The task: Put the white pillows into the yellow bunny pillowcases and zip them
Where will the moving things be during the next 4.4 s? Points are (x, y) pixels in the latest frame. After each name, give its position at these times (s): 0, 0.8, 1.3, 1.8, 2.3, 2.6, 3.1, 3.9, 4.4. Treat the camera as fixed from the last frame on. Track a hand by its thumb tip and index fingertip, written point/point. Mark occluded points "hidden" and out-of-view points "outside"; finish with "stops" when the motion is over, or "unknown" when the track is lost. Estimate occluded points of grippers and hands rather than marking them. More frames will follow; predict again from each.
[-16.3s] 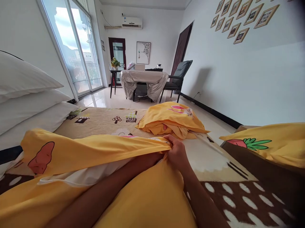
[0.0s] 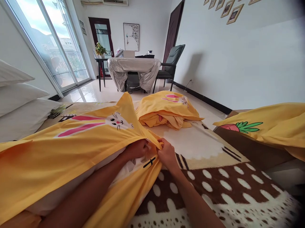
white pillow: (79, 182) (80, 183) (82, 183) (83, 182) (84, 183) (86, 182) (86, 182) (88, 180) (88, 179)
right hand: (160, 151)/(156, 143) (157, 142)/(157, 141) (159, 149)/(157, 143) (156, 140)/(153, 140) (159, 146)/(156, 142) (158, 145)/(156, 142) (156, 143)/(154, 143) (155, 144)/(152, 143) (151, 146)/(150, 149)

